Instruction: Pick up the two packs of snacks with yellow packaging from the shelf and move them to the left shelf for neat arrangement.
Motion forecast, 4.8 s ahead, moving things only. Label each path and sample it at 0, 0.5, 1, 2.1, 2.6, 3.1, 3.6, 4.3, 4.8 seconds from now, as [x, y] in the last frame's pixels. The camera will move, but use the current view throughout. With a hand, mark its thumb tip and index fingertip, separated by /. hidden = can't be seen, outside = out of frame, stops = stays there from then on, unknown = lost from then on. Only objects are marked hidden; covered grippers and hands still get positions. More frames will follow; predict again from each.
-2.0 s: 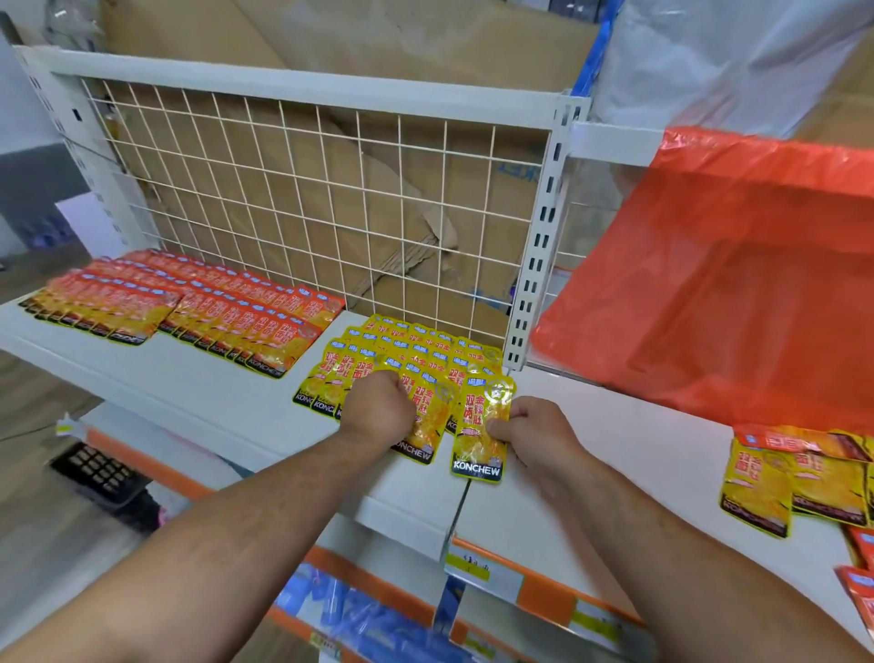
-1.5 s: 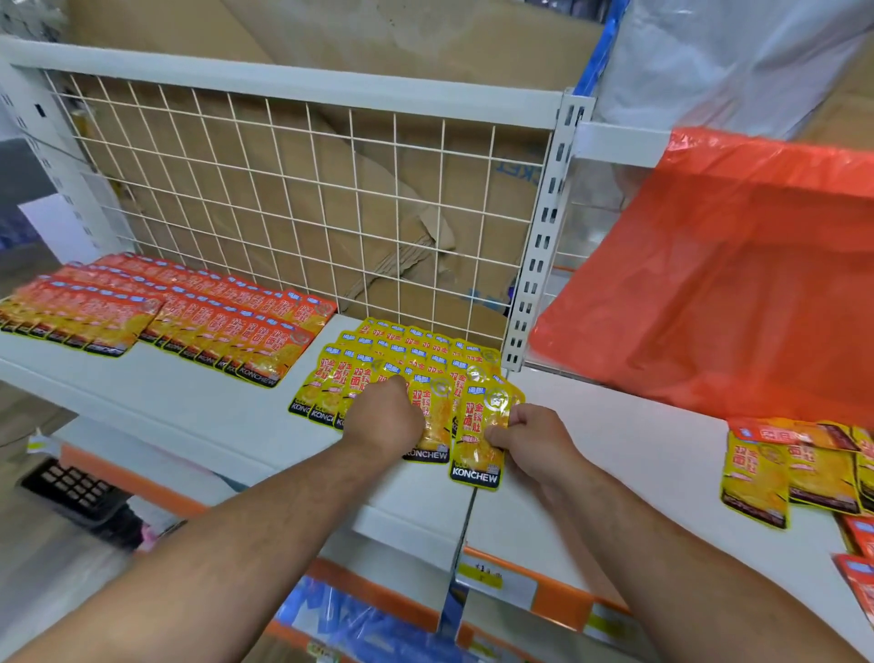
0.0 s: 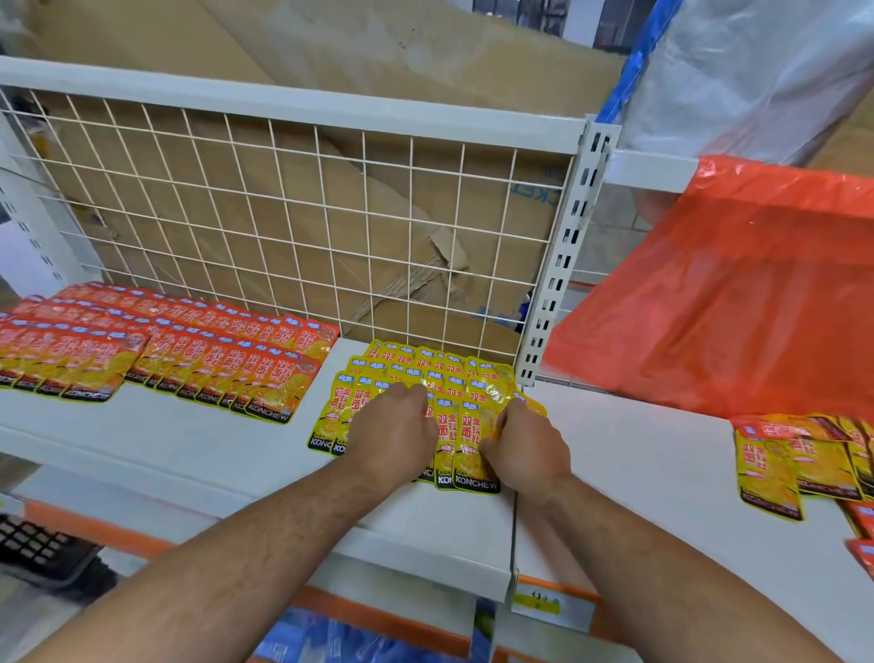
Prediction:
yellow Konchew snack pack: [444, 443] [461, 436] hidden hidden hidden hidden hidden hidden hidden
yellow Konchew snack pack: [472, 446] [476, 448] hidden [569, 510] hidden hidden hidden hidden hidden
red Konchew snack pack: hidden hidden hidden [862, 523] [862, 523] [862, 523] [846, 530] [858, 544] outside
left hand: [431, 409]/[422, 405] [465, 428]/[466, 388] [523, 469]/[524, 430] outside outside outside outside outside outside
right hand: [489, 438]/[504, 429] [488, 442]/[506, 410] [555, 501]/[591, 456] outside outside outside outside outside outside

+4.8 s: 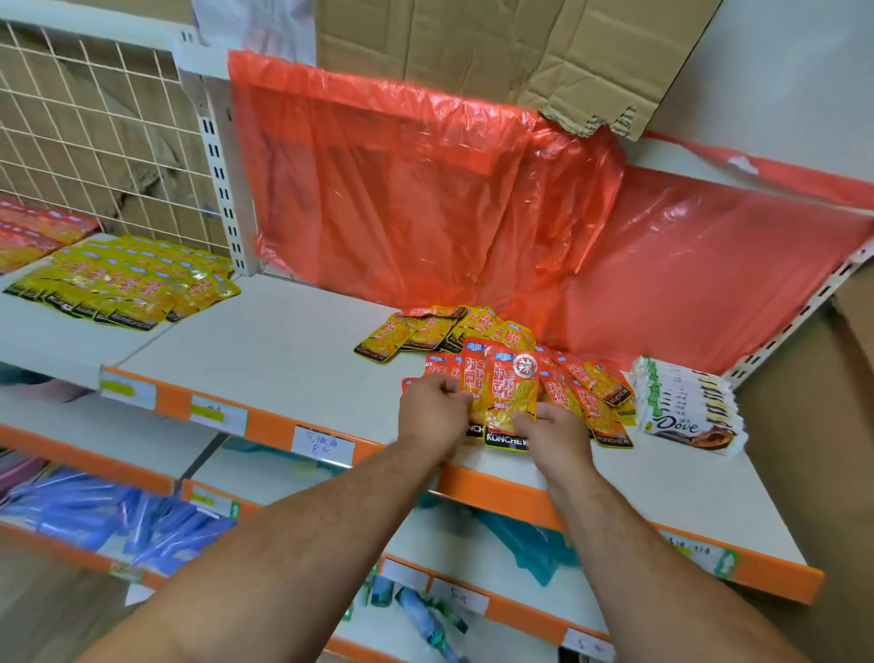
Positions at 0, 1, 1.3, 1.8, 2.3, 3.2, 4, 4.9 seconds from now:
red Konchew snack pack: [474, 387] [112, 345] [39, 330] outside outside outside outside outside
red Konchew snack pack: [511, 398] [104, 335] [46, 313] outside outside outside outside outside
left hand: [465, 391]/[461, 397] [27, 356]/outside outside outside outside outside outside outside
right hand: [511, 413]/[508, 417] [97, 357]/[105, 356] [43, 333]/[61, 327] outside outside outside outside outside

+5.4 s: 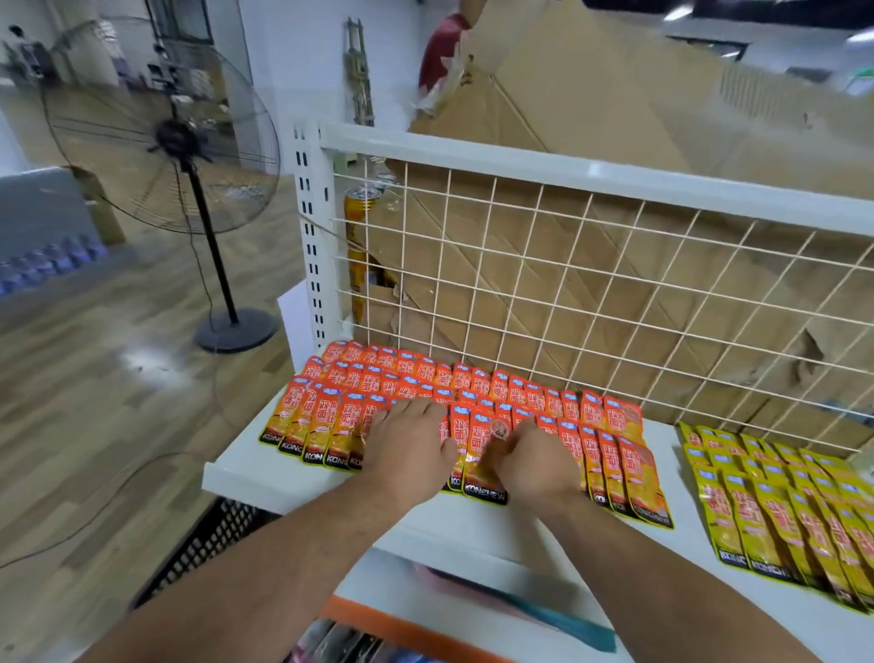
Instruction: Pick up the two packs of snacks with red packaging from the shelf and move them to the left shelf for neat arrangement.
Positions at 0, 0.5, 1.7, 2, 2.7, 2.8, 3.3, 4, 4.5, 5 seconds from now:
left hand: [455, 429]/[445, 398] [575, 501]/[569, 448] outside outside outside outside outside outside outside outside
right hand: [496, 440]/[510, 447] [593, 534]/[623, 483] outside outside outside outside outside outside outside outside

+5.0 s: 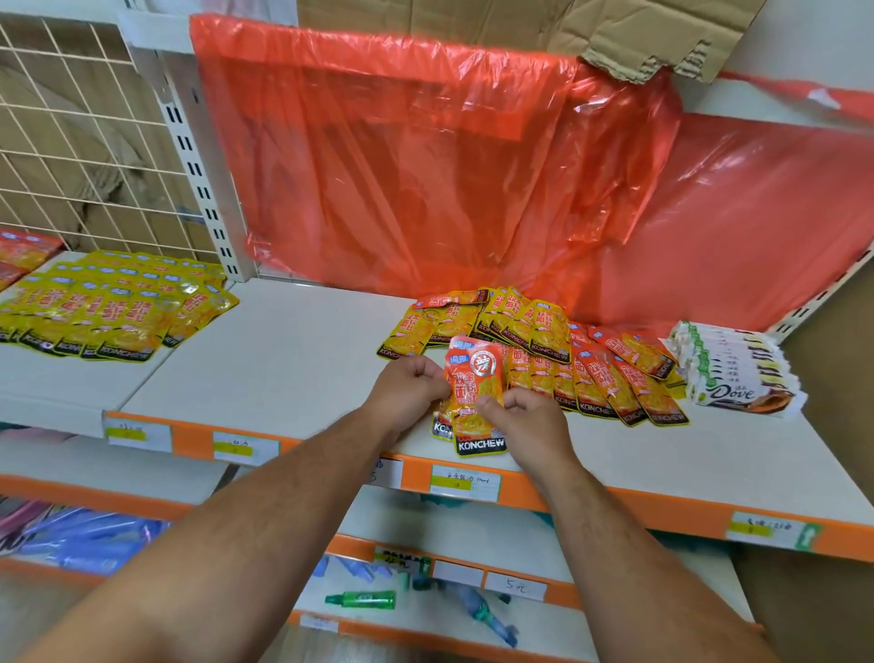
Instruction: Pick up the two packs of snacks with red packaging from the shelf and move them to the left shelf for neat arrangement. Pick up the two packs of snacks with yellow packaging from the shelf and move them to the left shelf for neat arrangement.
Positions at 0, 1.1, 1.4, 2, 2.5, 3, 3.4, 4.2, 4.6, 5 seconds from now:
red Konchew snack pack: [449, 396] [92, 381] outside outside outside outside outside outside stops
red Konchew snack pack: [477, 398] [134, 380] outside outside outside outside outside outside outside outside
left hand: [446, 394]/[447, 387] [77, 394]/[57, 390] outside outside outside outside outside outside outside outside
right hand: [475, 395]/[498, 423] [145, 390]/[146, 390] outside outside outside outside outside outside outside outside

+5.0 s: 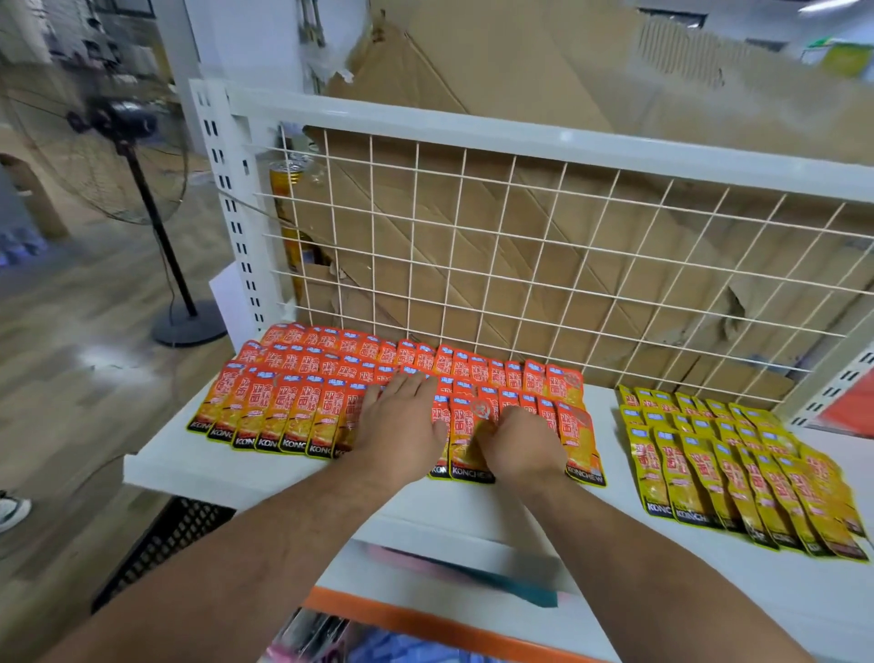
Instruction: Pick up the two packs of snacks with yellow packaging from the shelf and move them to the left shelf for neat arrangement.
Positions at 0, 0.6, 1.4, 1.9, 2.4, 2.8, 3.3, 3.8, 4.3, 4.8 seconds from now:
left hand: [444, 411]/[435, 367] [618, 470]/[607, 426] outside outside outside outside outside outside outside outside
right hand: [488, 419]/[497, 434] [632, 488]/[654, 448] outside outside outside outside outside outside outside outside

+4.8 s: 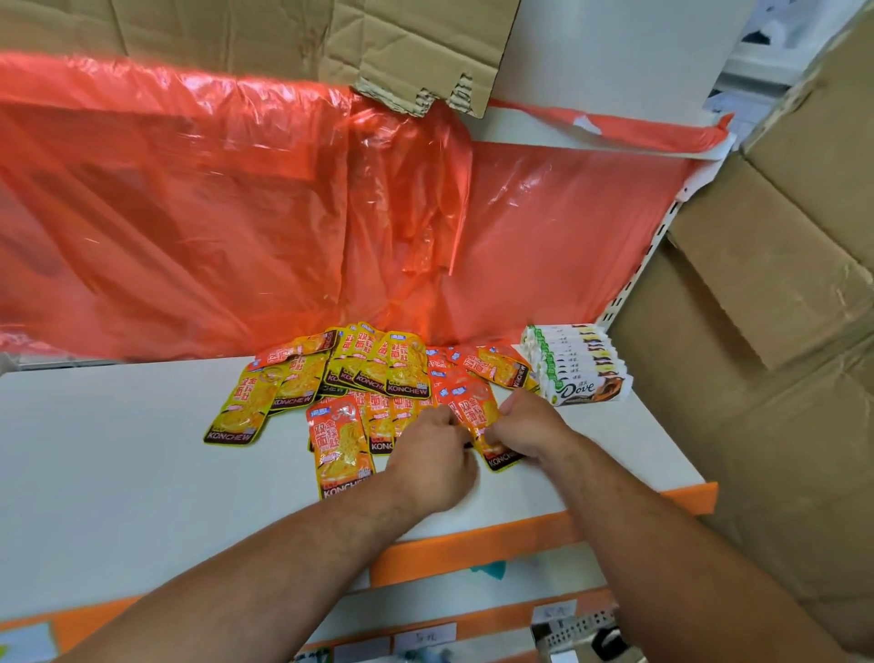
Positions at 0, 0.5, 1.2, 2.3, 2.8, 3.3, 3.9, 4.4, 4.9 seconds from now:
red Konchew snack pack: [449, 403] [454, 412] [337, 454] outside outside outside outside outside outside
red Konchew snack pack: [482, 420] [499, 415] [390, 424] outside outside outside outside outside outside
left hand: [469, 451]/[465, 452] [453, 426]/[443, 425] [323, 485]/[317, 489] outside unknown
right hand: [485, 438]/[501, 426] [474, 429]/[476, 417] [368, 443]/[367, 446] outside outside outside outside outside outside

